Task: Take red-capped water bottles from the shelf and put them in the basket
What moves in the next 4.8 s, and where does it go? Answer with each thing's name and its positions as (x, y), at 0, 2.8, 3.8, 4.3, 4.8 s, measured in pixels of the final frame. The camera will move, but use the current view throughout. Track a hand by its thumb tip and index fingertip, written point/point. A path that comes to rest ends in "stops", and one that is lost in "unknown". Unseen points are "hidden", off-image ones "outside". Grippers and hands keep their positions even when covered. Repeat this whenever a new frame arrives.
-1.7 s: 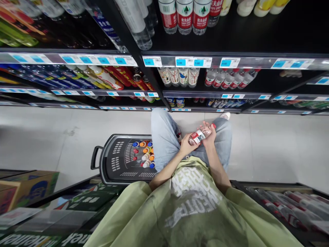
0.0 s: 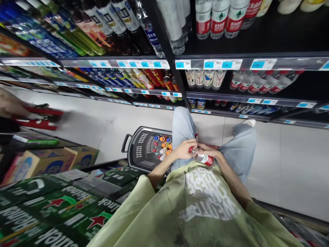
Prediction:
red-capped water bottle: (203, 157) (147, 141) hidden hidden hidden
left hand: (192, 154)/(191, 151) (153, 147)/(152, 147) (180, 110)/(177, 106) stops
right hand: (195, 153)/(193, 150) (189, 140)/(192, 148) (197, 124)/(199, 125) (222, 24)/outside outside

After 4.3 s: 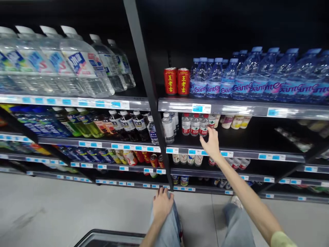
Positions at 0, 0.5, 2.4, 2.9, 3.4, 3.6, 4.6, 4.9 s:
red-capped water bottle: (204, 126) (204, 127) (220, 227) (222, 233) (222, 241) outside outside outside
left hand: (169, 194)/(168, 191) (168, 195)/(167, 192) (173, 205)/(173, 198) outside outside outside outside outside
right hand: (202, 136)/(205, 127) (201, 123)/(202, 117) (237, 201)/(228, 201) (235, 203)/(229, 203) (232, 206)/(226, 207) (235, 215)/(227, 218) (231, 208)/(226, 215) (221, 208)/(217, 217)

